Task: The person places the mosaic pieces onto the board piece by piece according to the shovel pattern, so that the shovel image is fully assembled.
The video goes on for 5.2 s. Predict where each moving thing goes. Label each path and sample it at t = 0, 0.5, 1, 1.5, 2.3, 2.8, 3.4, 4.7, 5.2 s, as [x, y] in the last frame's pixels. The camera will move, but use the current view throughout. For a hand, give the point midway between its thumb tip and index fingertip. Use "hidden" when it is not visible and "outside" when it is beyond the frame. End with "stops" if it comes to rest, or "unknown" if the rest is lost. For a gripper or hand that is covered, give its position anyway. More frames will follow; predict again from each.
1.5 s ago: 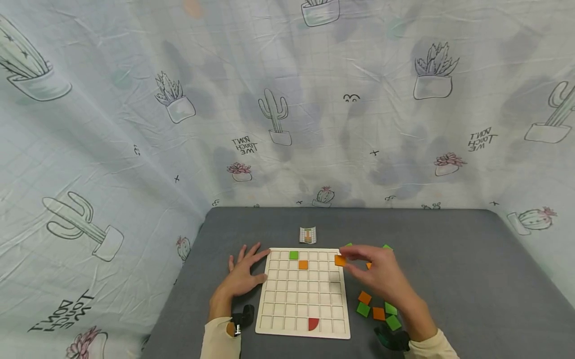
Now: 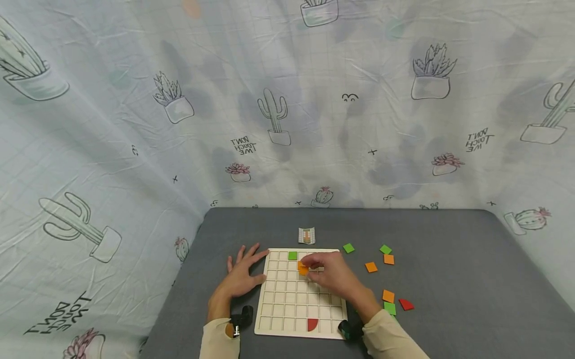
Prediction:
right hand: [301, 272] [299, 274] [298, 275] [297, 276] [317, 278] [347, 284] [386, 281] [391, 262] [389, 262]

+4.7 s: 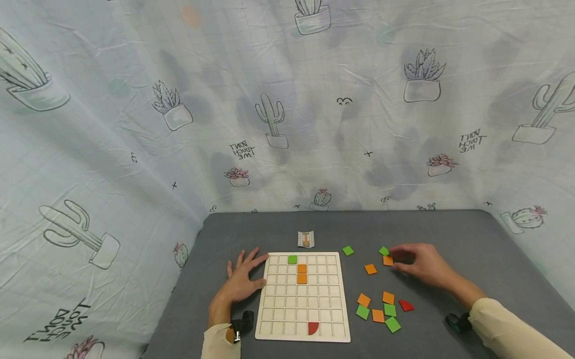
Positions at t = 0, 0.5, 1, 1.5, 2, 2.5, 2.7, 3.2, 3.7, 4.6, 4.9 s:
orange square tile: [388, 261] [388, 262] [390, 261] [394, 264] [382, 275] [362, 274] [350, 274] [326, 273] [309, 282] [303, 290] [301, 290]
right hand: [390, 262] [388, 262] [390, 263] [395, 267] [384, 278] [363, 278] [351, 277] [327, 276] [308, 284] [299, 291] [297, 291]

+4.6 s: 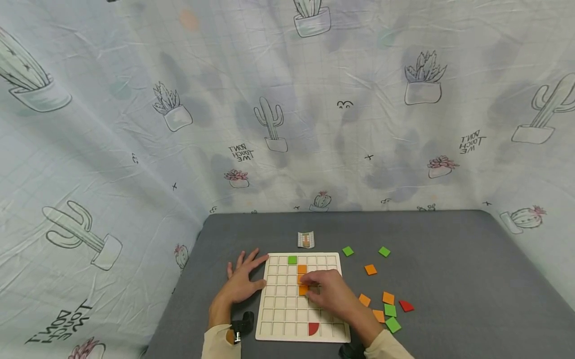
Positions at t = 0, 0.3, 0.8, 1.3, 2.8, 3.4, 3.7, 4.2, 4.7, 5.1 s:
red quarter-circle tile: [405, 306] [405, 306] [405, 306] [405, 306] [407, 304] [406, 303] [403, 303] [399, 301] [399, 299] [393, 299]
right hand: [300, 291] [298, 291] [299, 290] [307, 293] [398, 311] [407, 318] [400, 311] [392, 307] [396, 304] [391, 305]

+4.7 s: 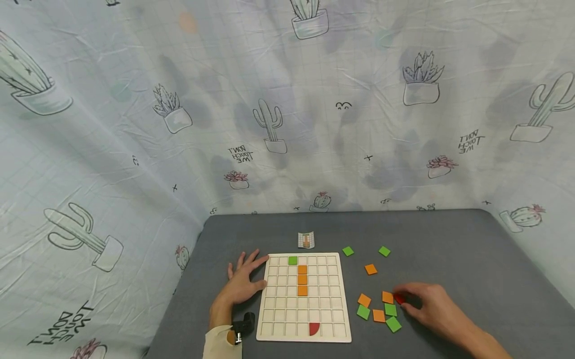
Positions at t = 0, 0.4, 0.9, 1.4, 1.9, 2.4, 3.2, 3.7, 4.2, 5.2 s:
red quarter-circle tile: [399, 298] [393, 298] [365, 298] [328, 300] [302, 306] [291, 322] [291, 326] stops
right hand: [396, 304] [391, 304] [363, 303] [327, 305] [299, 310] [287, 326] [280, 331] [281, 329] [306, 319] [378, 321]

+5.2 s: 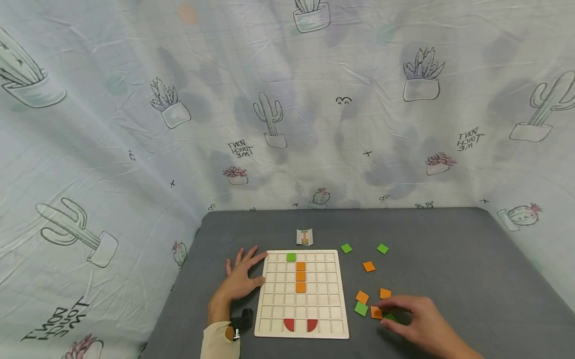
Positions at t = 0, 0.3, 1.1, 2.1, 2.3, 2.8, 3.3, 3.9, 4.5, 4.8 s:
green square tile: [388, 309] [388, 309] [389, 306] [389, 305] [389, 304] [385, 285] [369, 267] [350, 249] [329, 240] [321, 241]
right hand: [376, 319] [389, 320] [391, 312] [387, 311] [390, 308] [387, 291] [369, 273] [351, 252] [329, 242] [320, 242]

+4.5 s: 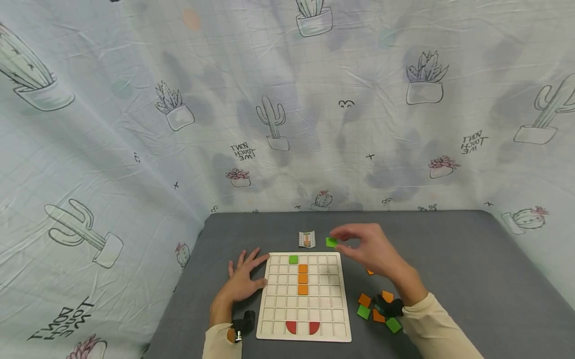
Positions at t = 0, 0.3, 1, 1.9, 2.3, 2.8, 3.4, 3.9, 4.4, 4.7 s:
green square tile: [332, 242] [323, 243] [309, 251] [304, 259] stops
right hand: [331, 245] [323, 245] [307, 253] [300, 260] [300, 260] [300, 260] [322, 268] [351, 282] [378, 299] [392, 314]

